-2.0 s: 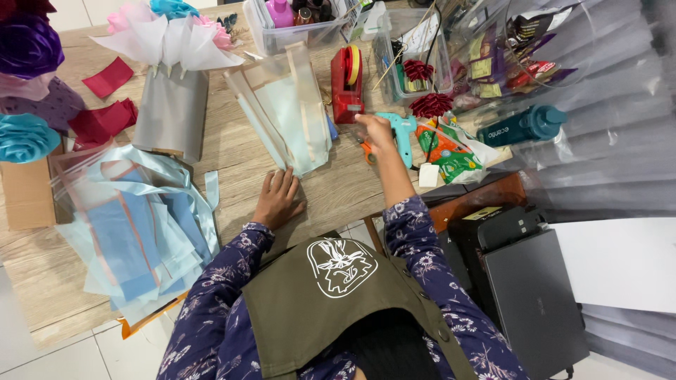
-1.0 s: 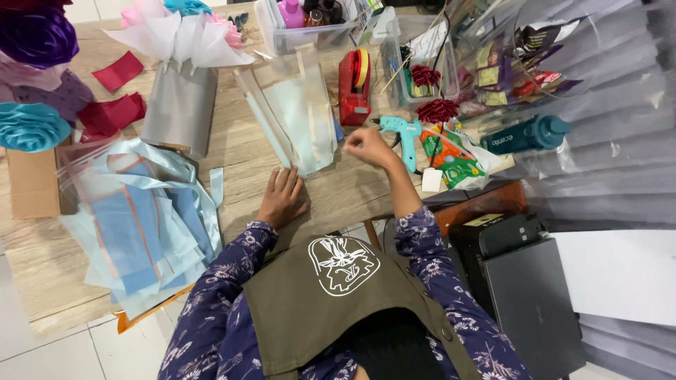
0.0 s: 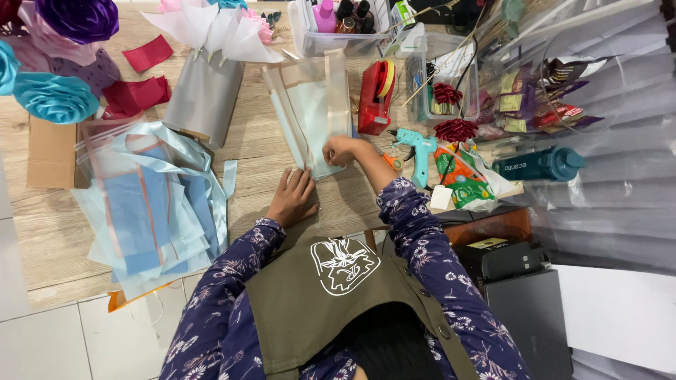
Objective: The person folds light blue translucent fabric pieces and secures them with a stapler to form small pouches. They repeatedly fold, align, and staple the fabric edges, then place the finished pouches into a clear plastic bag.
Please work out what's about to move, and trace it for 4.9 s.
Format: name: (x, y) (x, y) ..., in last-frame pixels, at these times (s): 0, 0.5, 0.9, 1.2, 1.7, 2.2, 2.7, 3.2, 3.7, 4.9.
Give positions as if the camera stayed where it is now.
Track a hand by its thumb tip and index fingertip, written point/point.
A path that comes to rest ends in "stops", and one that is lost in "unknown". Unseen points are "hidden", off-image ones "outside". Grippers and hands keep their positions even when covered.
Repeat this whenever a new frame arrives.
left hand: (316, 205)/(313, 180) (315, 205)/(313, 179) (316, 205)/(314, 179) (316, 204)/(314, 179) (315, 205)/(314, 180) (316, 204)/(314, 179) (316, 204)/(312, 182) (317, 204)/(312, 183) (314, 204)/(313, 181) (336, 208)/(329, 178)
right hand: (331, 167)/(330, 166) (327, 164)/(327, 163) (334, 154)/(333, 152) (316, 172)/(316, 171) (314, 177)/(314, 175) (312, 168)/(320, 170) (310, 169)/(316, 163) (314, 168)/(311, 143) (320, 165)/(319, 153) (383, 121)/(385, 117)

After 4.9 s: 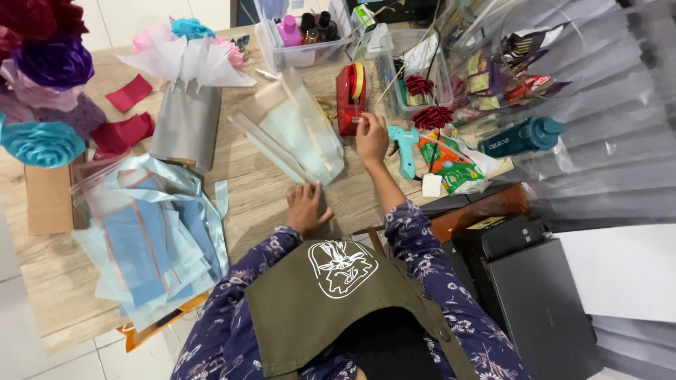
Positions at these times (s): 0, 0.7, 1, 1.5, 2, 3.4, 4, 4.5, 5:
folded light blue translucent wrapping sheet: (290, 129) (286, 143) (271, 163) (258, 161) (255, 165) (250, 167) stops
left hand: (330, 212)/(318, 183) (327, 229)/(321, 201) (333, 230)/(322, 203) (330, 207)/(319, 181) (325, 207)/(317, 182) (315, 202)/(316, 175) (317, 203)/(318, 175) (319, 198)/(320, 173) (319, 175)/(320, 174)
right hand: (360, 120)/(362, 116) (362, 118)/(362, 115) (361, 116)/(360, 114) (358, 113)/(360, 113) (359, 129)/(361, 130) (319, 166)/(321, 170) (316, 168)/(321, 172) (320, 172)/(322, 174) (326, 170)/(323, 171)

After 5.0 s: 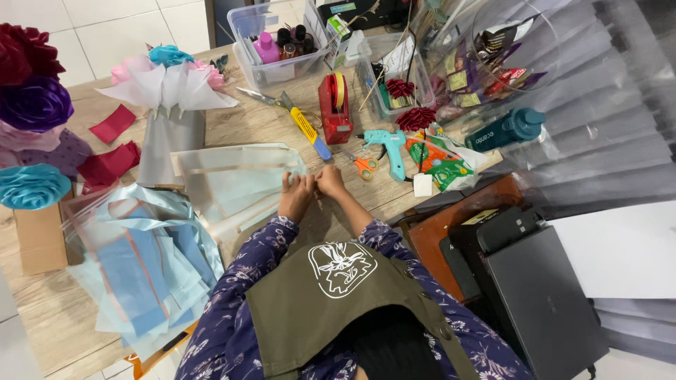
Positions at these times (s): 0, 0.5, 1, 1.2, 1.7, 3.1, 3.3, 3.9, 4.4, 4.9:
folded light blue translucent wrapping sheet: (238, 184) (239, 179) (238, 179) (239, 181) (233, 192) (275, 206) (276, 205) (278, 202) (274, 206) (275, 199)
left hand: (308, 186)/(309, 185) (310, 186)/(310, 186) (308, 179)/(303, 183) (302, 177)/(300, 176) (305, 179)/(295, 159) (305, 178)/(290, 150) (302, 175)/(285, 151) (297, 165)/(279, 146) (295, 169)/(279, 145) (296, 163)/(279, 137)
right hand: (316, 179)/(312, 181) (315, 183)/(315, 181) (312, 186)/(313, 184) (316, 183)/(317, 169) (308, 175)/(306, 167) (305, 174)/(300, 148) (306, 176)/(299, 159) (302, 158)/(302, 162) (307, 158)/(308, 164) (310, 162)/(305, 146)

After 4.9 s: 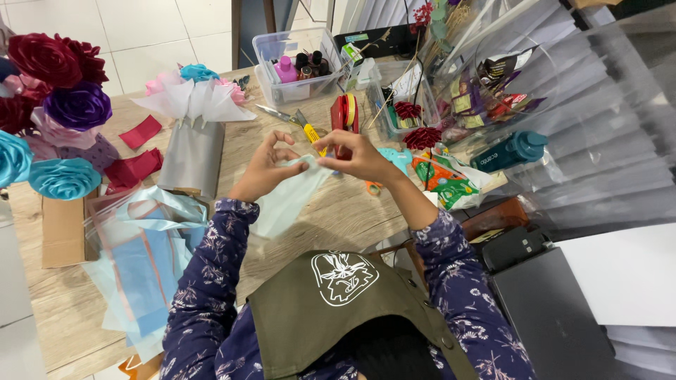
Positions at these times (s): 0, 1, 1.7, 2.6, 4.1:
folded light blue translucent wrapping sheet: (285, 198) (264, 162) (269, 165) (265, 155) (265, 155)
left hand: (306, 168)/(292, 143) (283, 222)/(265, 210) (297, 237)/(286, 214) (296, 147)/(294, 124) (183, 154)/(154, 141)
right hand: (319, 166)/(316, 152) (304, 217)/(310, 205) (302, 223)/(293, 211) (324, 161)/(324, 158) (207, 170)/(216, 160)

